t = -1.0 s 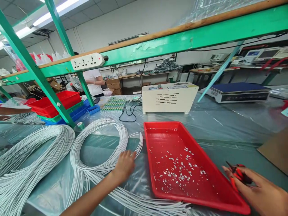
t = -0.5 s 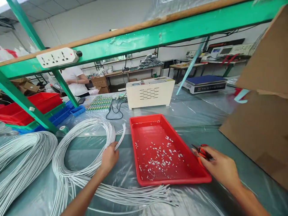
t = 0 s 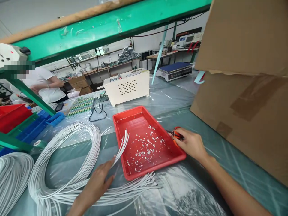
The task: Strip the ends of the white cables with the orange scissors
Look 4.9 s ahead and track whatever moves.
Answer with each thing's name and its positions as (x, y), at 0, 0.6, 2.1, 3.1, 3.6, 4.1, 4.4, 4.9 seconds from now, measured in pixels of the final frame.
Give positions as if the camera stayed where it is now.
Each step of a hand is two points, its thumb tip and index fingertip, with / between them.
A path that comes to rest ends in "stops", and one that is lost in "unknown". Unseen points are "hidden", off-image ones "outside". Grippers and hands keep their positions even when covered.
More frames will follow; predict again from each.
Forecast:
orange-handled scissors: (177, 135) (176, 134) (165, 151) (155, 164) (155, 166) (155, 166) (156, 170) (157, 166)
white cable: (119, 156) (123, 164) (121, 166) (124, 170) stops
bunch of white cable ends: (122, 147) (128, 155) (115, 145) stops
left hand: (112, 175)/(117, 158) (121, 170)/(124, 157) (137, 150)/(139, 147) (141, 160)/(145, 164) (142, 163)/(144, 166) (142, 163)/(145, 167) (139, 167)/(144, 164) (143, 167)/(148, 163)
right hand: (174, 136)/(174, 136) (176, 137)/(176, 139) (159, 147)/(159, 148) (146, 163)/(160, 168) (147, 165)/(161, 170) (147, 164)/(161, 170) (147, 168)/(163, 172) (145, 163)/(152, 167)

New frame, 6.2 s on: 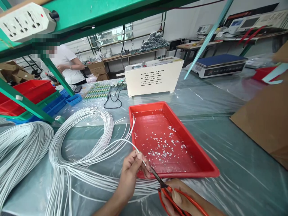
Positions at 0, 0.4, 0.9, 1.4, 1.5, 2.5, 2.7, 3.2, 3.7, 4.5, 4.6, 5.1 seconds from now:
orange-handled scissors: (165, 189) (164, 189) (162, 189) (163, 189) (163, 188) (162, 188) (162, 188) (161, 188) (160, 186) (162, 181) stops
white cable: (130, 143) (131, 143) (131, 144) (131, 144) (131, 144) (131, 144) (131, 144) (131, 144) (130, 143) (132, 151) stops
left hand: (143, 153)/(147, 163) (144, 154)/(145, 165) (145, 156)/(141, 166) (145, 155)/(141, 165) (145, 155)/(141, 165) (145, 155)/(141, 166) (145, 155)/(141, 166) (146, 156)/(142, 166) (144, 154)/(143, 165) (152, 162)/(151, 172) (152, 163)/(153, 174) (153, 164)/(154, 177)
right hand: (169, 192)/outside (166, 192)/outside (163, 189)/outside (165, 184)/(172, 214) (165, 183)/(171, 214) (163, 183)/(172, 215) (163, 182)/(172, 215) (163, 182)/(171, 213) (157, 191)/(165, 204) (158, 177)/(153, 172) (160, 178)/(155, 175) (163, 178)/(163, 183)

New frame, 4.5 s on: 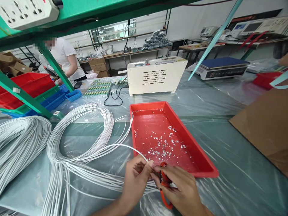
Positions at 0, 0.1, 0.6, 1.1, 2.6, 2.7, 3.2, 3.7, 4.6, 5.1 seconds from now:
orange-handled scissors: (163, 180) (164, 180) (163, 179) (174, 167) (173, 192) (176, 191) (178, 188) (176, 190) hidden hidden
white cable: (133, 149) (133, 149) (135, 149) (137, 152) (138, 155) (138, 155) (138, 154) (138, 153) (132, 146) (132, 146)
left hand: (154, 160)/(153, 171) (154, 161)/(154, 173) (155, 162)/(155, 175) (154, 162)/(161, 170) (156, 162)/(156, 172) (156, 163)/(158, 171) (154, 162)/(159, 170) (155, 162)/(156, 172) (146, 156)/(152, 162) (146, 156)/(152, 163)
right hand: (159, 176)/(154, 171) (161, 177)/(156, 174) (164, 177)/(163, 181) (159, 166)/(164, 175) (175, 183)/(163, 181) (171, 182)/(164, 180) (171, 179)/(166, 180) (168, 180)/(165, 182) unknown

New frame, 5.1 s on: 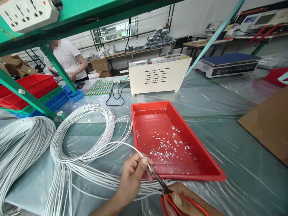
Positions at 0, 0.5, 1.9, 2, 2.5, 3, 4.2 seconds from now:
orange-handled scissors: hidden (165, 192) (173, 185) (173, 185) (182, 181) (185, 175) (177, 185)
white cable: (133, 147) (134, 147) (136, 168) (135, 166) (137, 156) (138, 156) (138, 158)
left hand: (147, 158)/(154, 164) (148, 157)/(155, 165) (157, 172)/(165, 174) (158, 172)/(165, 176) (156, 163)/(159, 171) (156, 163)/(158, 170) (156, 164)/(161, 171)

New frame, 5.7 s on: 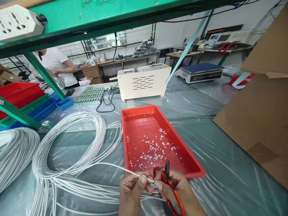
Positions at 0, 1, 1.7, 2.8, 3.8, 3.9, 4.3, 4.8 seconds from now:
orange-handled scissors: (168, 181) (163, 191) (160, 196) (173, 192) (160, 188) (159, 189) (167, 193) (169, 192)
white cable: (130, 172) (129, 183) (128, 179) (130, 178) (128, 180) (128, 180) (128, 167) (128, 164)
left hand: (147, 175)/(148, 174) (147, 182)/(147, 178) (146, 180)/(147, 178) (146, 179)/(149, 181) (146, 182)/(150, 181) (146, 182)/(150, 182) (145, 172)/(148, 181) (143, 169)/(146, 179)
right hand: (151, 187)/(158, 185) (163, 185)/(156, 188) (160, 193)/(152, 196) (158, 183)/(160, 187) (161, 188)/(157, 190) (161, 190)/(157, 192) (166, 193)/(160, 195) (160, 186)/(159, 189)

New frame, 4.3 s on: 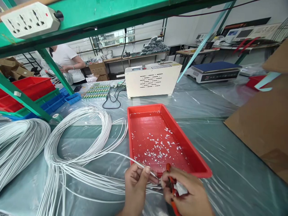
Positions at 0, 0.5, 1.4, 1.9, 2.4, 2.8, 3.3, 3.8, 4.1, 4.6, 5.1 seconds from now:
orange-handled scissors: (171, 187) (173, 186) (167, 184) (165, 179) (164, 180) (163, 180) (164, 180) (170, 179) (168, 184) (175, 173) (178, 179)
white cable: (134, 160) (134, 158) (132, 155) (131, 154) (131, 153) (131, 154) (131, 154) (131, 154) (132, 159) (138, 160) (138, 172)
left hand: (150, 166)/(153, 175) (148, 163)/(151, 173) (144, 160)/(149, 172) (143, 160)/(148, 171) (142, 160)/(147, 171) (143, 161)/(147, 172) (144, 159)/(147, 172) (143, 159)/(148, 172) (147, 165)/(150, 177) (148, 171)/(154, 178) (157, 178)/(163, 183)
right hand: (170, 188)/(164, 188) (164, 180)/(163, 183) (159, 181)/(161, 180) (163, 172)/(165, 176) (161, 176)/(168, 184) (160, 175)/(168, 185) (163, 174)/(167, 181) (157, 172)/(167, 182) (153, 183)/(153, 183) (158, 175)/(161, 178) (161, 177)/(162, 177)

